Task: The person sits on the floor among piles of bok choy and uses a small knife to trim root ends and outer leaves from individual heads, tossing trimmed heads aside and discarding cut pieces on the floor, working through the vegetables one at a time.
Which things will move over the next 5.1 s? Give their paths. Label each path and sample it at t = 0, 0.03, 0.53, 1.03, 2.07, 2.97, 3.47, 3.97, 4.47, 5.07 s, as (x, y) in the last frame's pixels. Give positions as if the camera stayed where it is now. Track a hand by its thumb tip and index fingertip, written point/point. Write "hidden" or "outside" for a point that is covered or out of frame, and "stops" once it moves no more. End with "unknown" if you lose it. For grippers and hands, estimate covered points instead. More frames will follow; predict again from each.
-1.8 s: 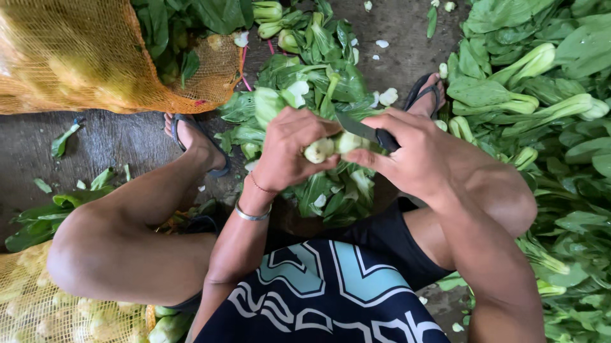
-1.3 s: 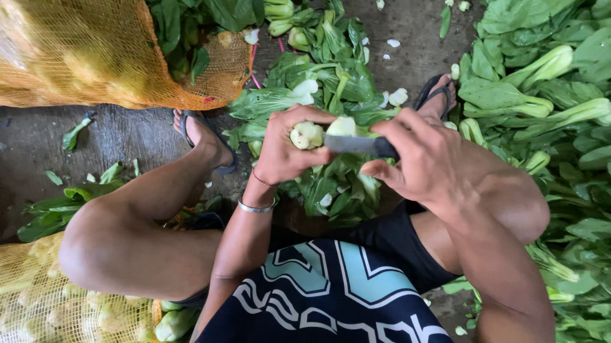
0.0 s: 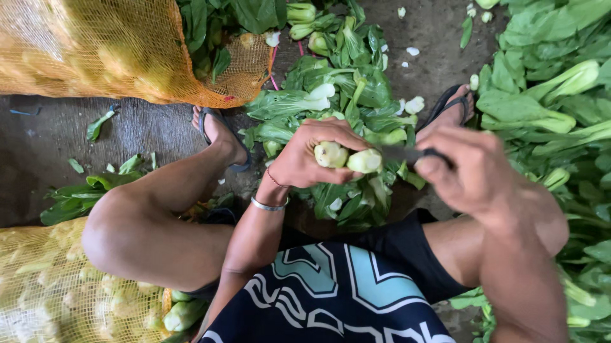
small black-handled knife: (412, 154) (406, 160) (385, 176) (427, 145) outside (407, 138) (396, 152) (394, 161) (457, 135) (434, 143)
small bok choy head: (364, 161) (363, 160) (371, 164) (365, 181) outside hidden hidden hidden hidden hidden
small bok choy head: (330, 154) (332, 154) (336, 161) (327, 174) (299, 128) (367, 132) (376, 136) (375, 147) (359, 142) (372, 129)
left hand: (354, 178)/(363, 154) (355, 178)/(365, 153) (357, 190)/(367, 156) (352, 195)/(361, 169) (300, 91)/(297, 82) (383, 152)/(379, 120) (379, 158)/(384, 123) (372, 162)/(383, 132) (376, 169)/(379, 109) (372, 145)/(378, 117)
right hand: (413, 165)/(416, 155) (406, 172)/(415, 159) (377, 183)/(412, 166) (413, 155)/(422, 136) outside (409, 145)/(416, 135) (394, 159)/(413, 141) (394, 169)/(413, 146) (448, 144)/(450, 124) (397, 151)/(412, 116)

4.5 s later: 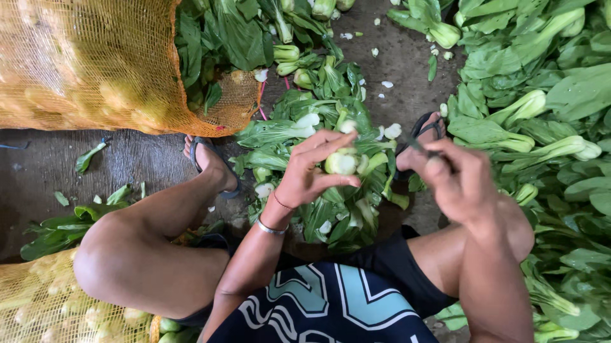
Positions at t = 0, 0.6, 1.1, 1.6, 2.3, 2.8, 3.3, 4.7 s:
small black-handled knife: (426, 154) (408, 162) (402, 169) (402, 177) (546, 173) hidden hidden (494, 197)
small bok choy head: (342, 164) (353, 153) (361, 169) (374, 195) hidden hidden hidden hidden
open orange mesh sack: (97, 69) (97, 69) (97, 69) (97, 69) (97, 69) (97, 69) (106, 29) (101, 77)
left hand: (358, 187)/(357, 134) (354, 167)/(357, 142) (357, 176)/(360, 155) (320, 172)/(311, 138) (272, 117)/(259, 112) (219, 60)/(223, 34) (206, 60)/(199, 44) (204, 126)/(198, 125)
right hand: (418, 162)/(420, 146) (376, 171)/(387, 140) (377, 187)/(382, 162) (400, 181)/(401, 167) (518, 175)/(519, 154) (396, 160)/(426, 130) (394, 126)/(429, 121) (490, 204)/(491, 164)

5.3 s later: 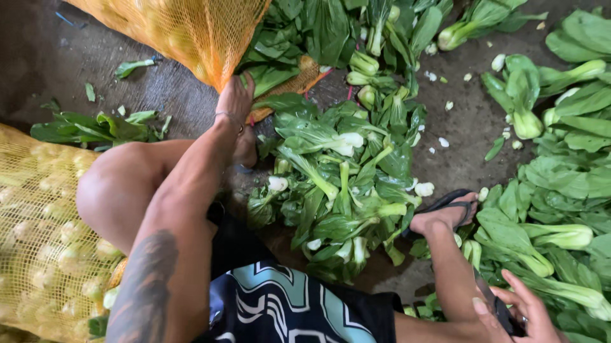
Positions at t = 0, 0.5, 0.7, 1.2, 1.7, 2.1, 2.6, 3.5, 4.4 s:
small black-handled knife: (496, 305) (497, 289) (538, 284) (454, 251) (470, 231) (456, 217) (430, 201) (398, 221) (389, 233)
large bok choy head: (265, 80) (353, 85) (391, 111) (385, 213) (427, 217) (404, 205) (399, 189) (338, 122) (384, 202)
left hand: (247, 91)/(252, 63) (336, 115)/(337, 46) (382, 144)/(358, 53) (382, 169)/(397, 160) (397, 261)/(442, 209) (392, 227)/(414, 180) (387, 209)/(412, 177) (344, 152)/(327, 100) (382, 235)/(385, 181)
right hand: (487, 314)/(506, 273) (481, 284)/(509, 256) (510, 273)/(514, 251) (430, 240)/(438, 225) (430, 241)/(444, 226) (416, 232)/(421, 227) (398, 207)/(391, 209) (380, 234)/(405, 219) (384, 241)/(414, 241)

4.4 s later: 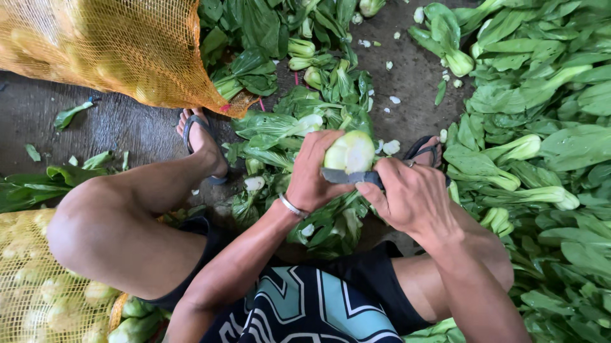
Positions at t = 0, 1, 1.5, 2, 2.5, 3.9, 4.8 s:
small black-handled knife: (361, 177) (400, 185) (389, 167) (371, 163) (375, 164) (424, 174) (589, 244)
large bok choy head: (349, 155) (326, 159) (302, 176) (296, 193) (336, 180) (277, 188) hidden
left hand: (357, 184)/(343, 132) (345, 186)/(318, 136) (283, 160)/(306, 135) (257, 146)/(323, 152) (327, 183)/(344, 144) (276, 159)/(286, 167) (347, 199)/(346, 189)
right hand: (358, 184)/(384, 178) (389, 199)/(391, 186) (383, 175)/(389, 168) (355, 184)/(359, 177) (345, 189)/(360, 163) (396, 194)/(408, 166) (565, 251)/(576, 222)

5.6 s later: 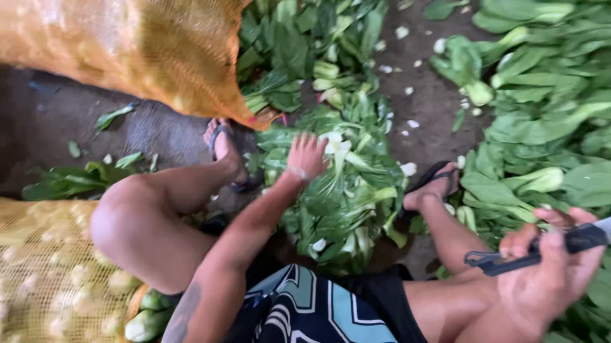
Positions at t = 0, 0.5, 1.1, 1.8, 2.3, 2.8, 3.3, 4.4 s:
small black-handled knife: (578, 239) (558, 232) (537, 224) (415, 205) (405, 207) (399, 210) (410, 207) (421, 211)
large bok choy head: hidden hidden (290, 92) (390, 174) (393, 182) (387, 182) (383, 191) (374, 205)
open orange mesh sack: (138, 52) (147, 30) (166, 51) stops
left hand: (329, 162)/(324, 138) (251, 93)/(242, 81) (290, 98)/(253, 77) (385, 201)/(388, 145) (388, 212)/(393, 152) (385, 213)/(386, 154) (386, 216)/(381, 163) (373, 244)/(386, 177)
right hand: (551, 240)/(570, 226) (450, 150)/(445, 155) (488, 167)/(488, 155) (413, 210)/(431, 205) (401, 212)/(427, 209) (393, 214)/(421, 210) (404, 209)/(429, 210) (396, 222)/(404, 195)

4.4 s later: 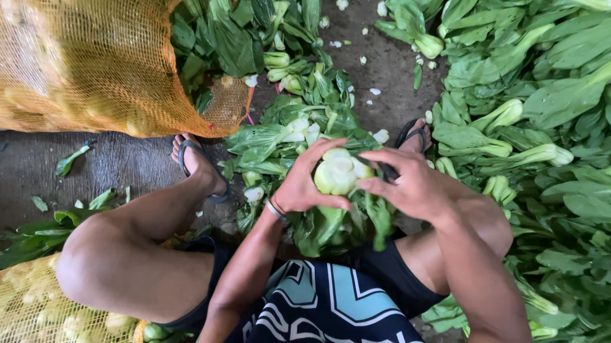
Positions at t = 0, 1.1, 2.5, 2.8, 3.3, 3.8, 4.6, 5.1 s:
small black-handled knife: (382, 167) (370, 158) (354, 171) (354, 175) (357, 186) (388, 151) hidden hidden
large bok choy head: (338, 174) (350, 185) (337, 153) (340, 161) (340, 172) (343, 187) (347, 175) (426, 138)
left hand: (347, 211)/(344, 144) (329, 148)/(333, 150) (346, 179)/(332, 138) (351, 186)/(338, 145) (348, 190)/(338, 151) (352, 204)/(345, 164) (354, 197)/(339, 149) (284, 144)/(253, 106)
right hand: (361, 184)/(364, 156) (353, 200)/(343, 151) (348, 178)/(370, 169) (347, 181)/(374, 168) (348, 194)/(378, 176) (376, 161)/(404, 161) (344, 192)/(359, 156) (521, 122)/(517, 114)

